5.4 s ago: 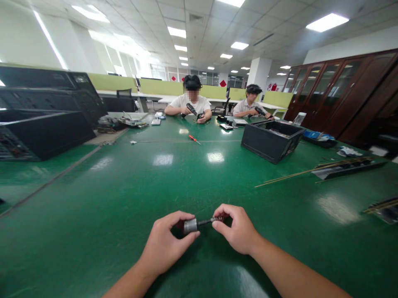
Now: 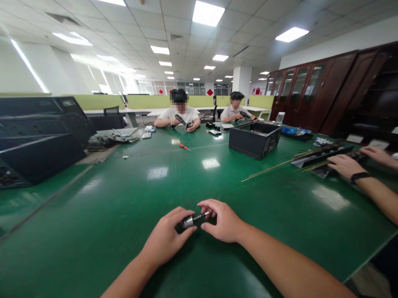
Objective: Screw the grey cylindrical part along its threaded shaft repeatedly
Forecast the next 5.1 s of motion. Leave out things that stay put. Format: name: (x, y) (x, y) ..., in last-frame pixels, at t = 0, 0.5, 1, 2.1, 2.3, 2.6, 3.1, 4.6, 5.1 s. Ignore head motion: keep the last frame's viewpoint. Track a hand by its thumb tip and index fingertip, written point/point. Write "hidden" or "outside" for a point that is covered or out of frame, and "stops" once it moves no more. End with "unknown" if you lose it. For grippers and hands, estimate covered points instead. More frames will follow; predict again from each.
right hand: (203, 229)/(197, 208) (199, 233)/(197, 227) (199, 229)/(198, 224) (200, 231)/(200, 225) stops

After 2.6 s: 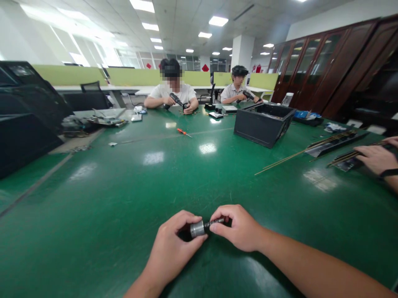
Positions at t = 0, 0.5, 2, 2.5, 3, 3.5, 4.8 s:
right hand: (211, 228)/(211, 229) (212, 229)/(211, 227) (213, 230)/(213, 227) (215, 231)/(214, 227) (214, 230)/(213, 227) (213, 217)/(213, 226) (213, 229)/(214, 226)

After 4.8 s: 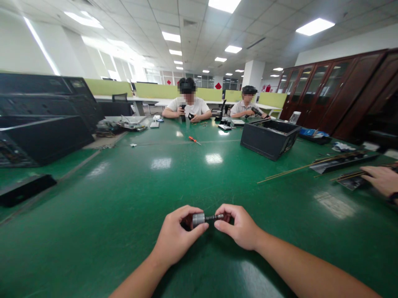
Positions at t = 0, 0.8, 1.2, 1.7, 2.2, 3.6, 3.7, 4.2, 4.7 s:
left hand: (206, 223)/(204, 216) (205, 218)/(202, 211) stops
right hand: (215, 225)/(216, 223) (215, 213)/(216, 222) (215, 216)/(215, 219) (216, 219)/(216, 218) (217, 216)/(217, 217) (221, 214)/(220, 216) stops

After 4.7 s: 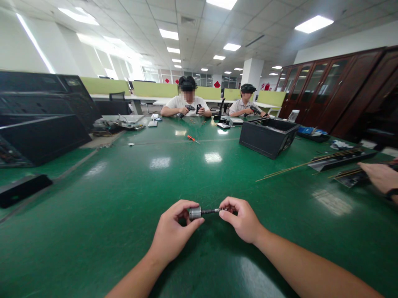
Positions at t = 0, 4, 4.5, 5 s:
grey cylindrical part with threaded shaft: (197, 213) hidden (168, 229) (201, 227)
right hand: (220, 213)/(220, 214) (215, 219)/(205, 224) (216, 216)/(211, 200) (218, 226)/(210, 213)

